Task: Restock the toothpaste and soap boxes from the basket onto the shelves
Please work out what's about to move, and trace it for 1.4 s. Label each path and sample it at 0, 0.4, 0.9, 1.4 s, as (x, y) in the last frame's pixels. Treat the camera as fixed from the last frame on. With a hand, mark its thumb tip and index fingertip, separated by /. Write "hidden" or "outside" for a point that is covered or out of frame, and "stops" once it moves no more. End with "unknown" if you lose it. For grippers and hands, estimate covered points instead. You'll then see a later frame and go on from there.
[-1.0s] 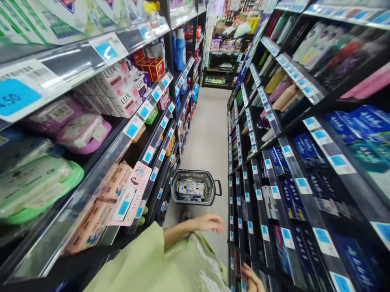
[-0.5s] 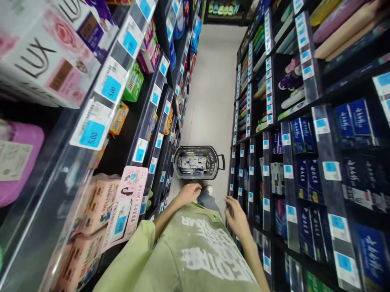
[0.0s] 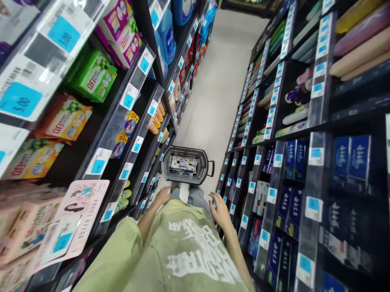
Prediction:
left hand: (172, 195)/(173, 191) (195, 185)/(195, 184) (195, 176)/(197, 175) (185, 166)/(187, 161)
right hand: (211, 202)/(208, 197) (225, 168)/(221, 163) (199, 166)/(199, 162) (196, 166)/(196, 161)

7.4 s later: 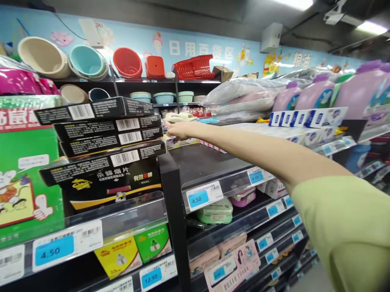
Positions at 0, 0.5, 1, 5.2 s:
white and yellow soap box: (173, 142) (172, 140) (210, 160) hidden
right hand: (177, 141)/(173, 138) (177, 131)/(171, 128) (258, 193)/(241, 193) outside

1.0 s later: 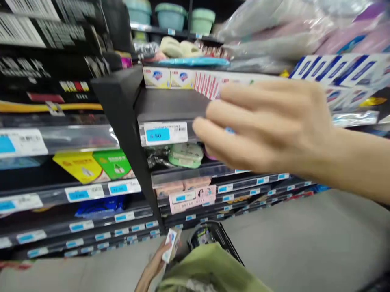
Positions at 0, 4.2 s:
left hand: (175, 239)/(183, 239) (223, 273)/(226, 277)
right hand: (200, 128)/(197, 137) outside

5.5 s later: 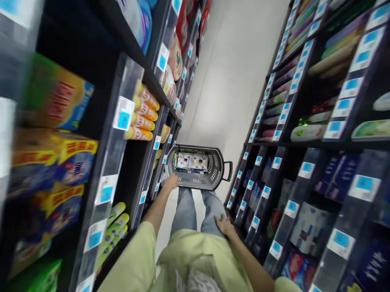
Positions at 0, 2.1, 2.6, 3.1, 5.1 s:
white and pink soap box: hidden (225, 195) (218, 195) (238, 199) hidden
white and pink soap box: hidden (191, 162) (195, 171) (206, 209) (150, 236)
left hand: (179, 184)/(180, 179) (195, 162)/(189, 159) (198, 174)/(195, 168) (208, 203)/(211, 199) (151, 228)/(151, 230)
right hand: (216, 216)/(217, 215) (218, 195)/(221, 197) (216, 199)/(219, 193) (236, 206)/(232, 200) unknown

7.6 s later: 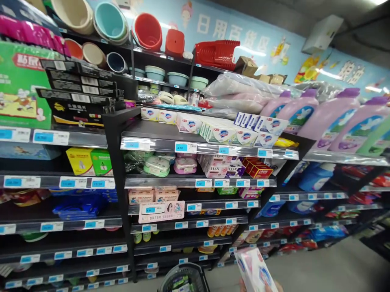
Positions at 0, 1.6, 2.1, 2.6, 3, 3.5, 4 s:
white and pink soap box: hidden hidden (174, 286) outside outside (189, 285) (192, 288)

